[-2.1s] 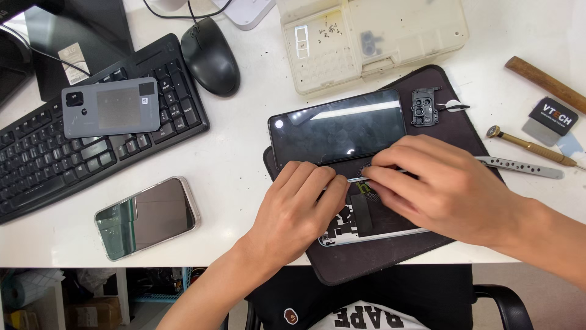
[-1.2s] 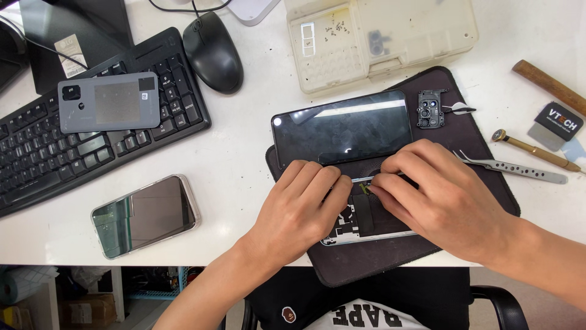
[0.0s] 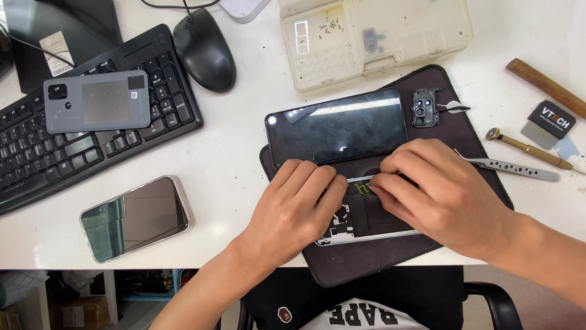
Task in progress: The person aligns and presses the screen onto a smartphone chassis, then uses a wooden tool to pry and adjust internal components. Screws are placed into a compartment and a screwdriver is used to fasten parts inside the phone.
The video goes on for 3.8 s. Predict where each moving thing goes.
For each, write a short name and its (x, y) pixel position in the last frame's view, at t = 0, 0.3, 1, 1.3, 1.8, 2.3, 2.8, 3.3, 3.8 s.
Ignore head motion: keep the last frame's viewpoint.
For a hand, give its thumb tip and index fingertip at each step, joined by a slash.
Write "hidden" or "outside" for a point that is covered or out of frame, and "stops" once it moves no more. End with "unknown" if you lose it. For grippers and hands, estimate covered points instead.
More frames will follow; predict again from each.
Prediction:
light blue phone chassis frame: (375, 209) (375, 209) (376, 207) (376, 208) (380, 209) (379, 200) (378, 199) (378, 197) (387, 197)
left hand: (330, 193)/(339, 179) (327, 194)/(338, 178) (331, 191)/(338, 181) (329, 194)/(338, 180) (349, 196)/(338, 181) (357, 180)/(340, 168) (357, 176)/(339, 168) (358, 175)/(338, 165) (317, 167)/(300, 114)
right hand: (381, 195)/(381, 182) (377, 191)/(376, 178) (372, 187)/(374, 176) (373, 189)/(372, 176) (376, 188)/(377, 173) (379, 179)/(382, 161) (381, 182)/(388, 163) (376, 183)/(384, 163) (417, 170)/(419, 151)

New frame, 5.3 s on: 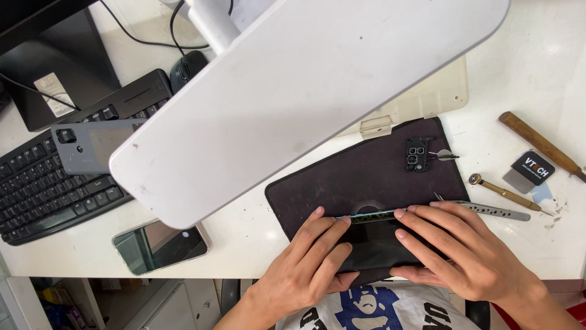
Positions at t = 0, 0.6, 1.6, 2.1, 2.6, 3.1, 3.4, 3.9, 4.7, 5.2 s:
black phone screen assembly with battery: (380, 243) (377, 240) (374, 241) (377, 240) (376, 240) (376, 244) (375, 247) (377, 254) (388, 258) (394, 251)
light blue phone chassis frame: (380, 241) (377, 239) (374, 240) (377, 239) (376, 239) (376, 243) (375, 244) (377, 248) (388, 262) (394, 259)
left hand: (359, 274)/(346, 246) (362, 269)/(342, 233) (357, 277)/(345, 234) (359, 272)/(343, 232) (361, 273)/(342, 235) (361, 276)/(345, 236) (362, 279)/(347, 238) (362, 261)/(348, 230) (373, 274)/(371, 257) (338, 268)/(337, 243)
right hand: (395, 275)/(399, 232) (395, 270)/(399, 229) (396, 274)/(390, 231) (405, 282)/(408, 214) (400, 277)/(403, 212) (385, 242)/(411, 220) (386, 241)/(393, 216) (397, 256)/(393, 235) (402, 269)/(399, 254) (417, 262)/(412, 247)

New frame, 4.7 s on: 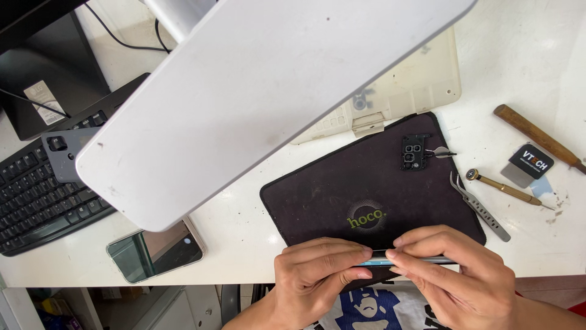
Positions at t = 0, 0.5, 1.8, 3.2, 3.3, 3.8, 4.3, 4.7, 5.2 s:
black phone screen assembly with battery: (385, 257) (391, 251) (365, 286) (363, 289) (363, 289) (363, 294) (364, 294) (367, 295) (358, 285)
light blue phone chassis frame: (385, 261) (391, 258) (365, 284) (363, 285) (363, 285) (363, 290) (364, 290) (367, 291) (358, 283)
left hand: (369, 273)/(367, 256) (333, 268)/(333, 242) (333, 271)/(332, 260) (340, 290)/(337, 262) (341, 290)/(337, 262) (343, 293)/(338, 262) (346, 295)/(339, 258) (350, 297)/(341, 258) (334, 288)/(332, 255)
right hand: (399, 267)/(395, 252) (414, 260)/(409, 245) (370, 321)/(383, 276) (363, 302)/(371, 270) (364, 304)/(368, 269) (363, 302)/(365, 280) (362, 308)/(365, 275) (366, 308)/(365, 271) (366, 308)/(384, 268)

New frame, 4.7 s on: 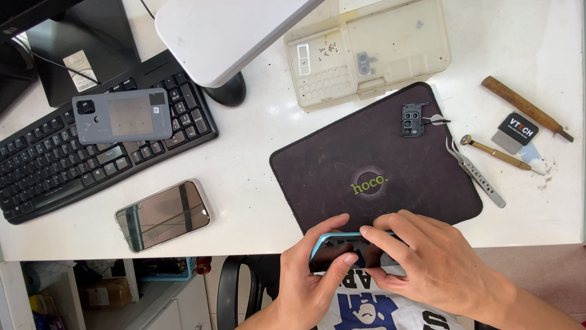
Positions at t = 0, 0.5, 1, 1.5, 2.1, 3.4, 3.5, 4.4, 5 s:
black phone screen assembly with battery: (370, 253) (361, 246) (364, 251) (373, 259) (366, 261) (368, 265) (369, 267) (385, 260) (356, 200)
light blue phone chassis frame: (370, 249) (361, 244) (364, 255) (373, 265) (366, 266) (368, 270) (369, 272) (385, 262) (356, 201)
left hand: (354, 254)/(344, 219) (338, 249)/(335, 222) (322, 265)/(327, 237) (336, 274)/(337, 246) (332, 270)/(330, 250) (329, 274)/(332, 257) (326, 288)/(329, 266) (354, 296)/(372, 282) (349, 231)/(331, 174)
right hand: (369, 275)/(368, 224) (369, 273)/(386, 219) (428, 268)/(429, 235) (408, 266)/(414, 243) (439, 251)/(429, 240) (416, 263)/(417, 247) (412, 269)/(416, 252) (430, 285)/(392, 185) (375, 226)/(383, 168)

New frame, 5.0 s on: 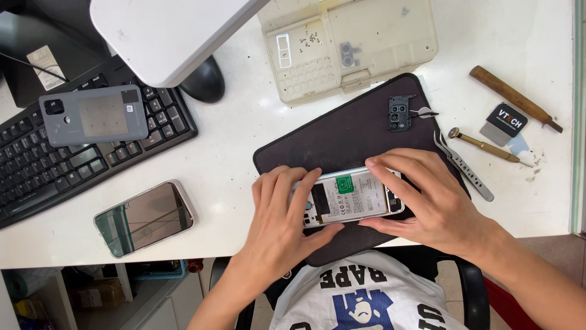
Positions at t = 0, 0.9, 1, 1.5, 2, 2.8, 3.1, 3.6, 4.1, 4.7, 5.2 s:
left hand: (338, 229)/(317, 171) (358, 222)/(344, 167) (357, 220)/(345, 165) (375, 218)/(363, 160) (388, 222)/(386, 156) (347, 228)/(338, 163) (346, 228)/(343, 155) (357, 229)/(340, 150) (322, 237)/(299, 162) (305, 241)/(272, 169) (307, 246)/(299, 190)
right hand: (364, 223)/(370, 163) (382, 224)/(385, 153) (387, 226)/(387, 163) (396, 220)/(392, 163) (403, 216)/(401, 155) (381, 230)/(362, 169) (379, 226)/(358, 161) (375, 229)/(360, 165) (363, 233)/(346, 175) (362, 233)/(350, 175) (364, 233)/(353, 193)

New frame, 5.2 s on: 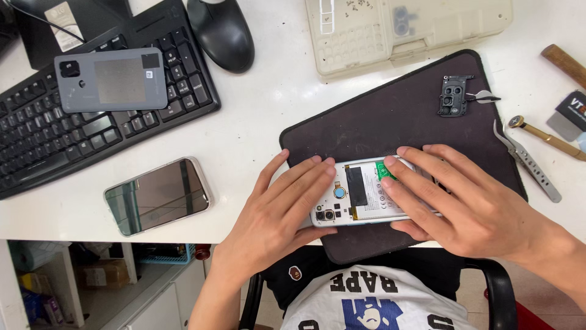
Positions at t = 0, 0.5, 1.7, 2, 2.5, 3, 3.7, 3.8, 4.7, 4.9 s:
black phone screen assembly with battery: (374, 190) (381, 181) (383, 159) (380, 160) (382, 165) (385, 163) (375, 162) (372, 157) (401, 217) (402, 198)
light blue phone chassis frame: (374, 192) (381, 185) (383, 162) (380, 163) (382, 168) (384, 168) (375, 164) (372, 158) (400, 221) (401, 199)
left hand: (332, 234)/(331, 169) (327, 208)/(325, 156) (331, 167)/(323, 158) (329, 166)/(323, 157) (338, 187)/(313, 146) (359, 192)/(347, 175) (356, 173)/(344, 164) (354, 167)/(342, 154) (357, 235)/(364, 226) (356, 216)/(364, 201)
right hand: (395, 224)/(388, 178) (401, 207)/(379, 199) (399, 168)/(384, 158) (397, 170)/(381, 163) (398, 179)/(382, 171) (404, 195)/(384, 185) (404, 171)/(385, 163) (404, 163)/(377, 156) (406, 241)/(402, 230) (395, 238)/(391, 222)

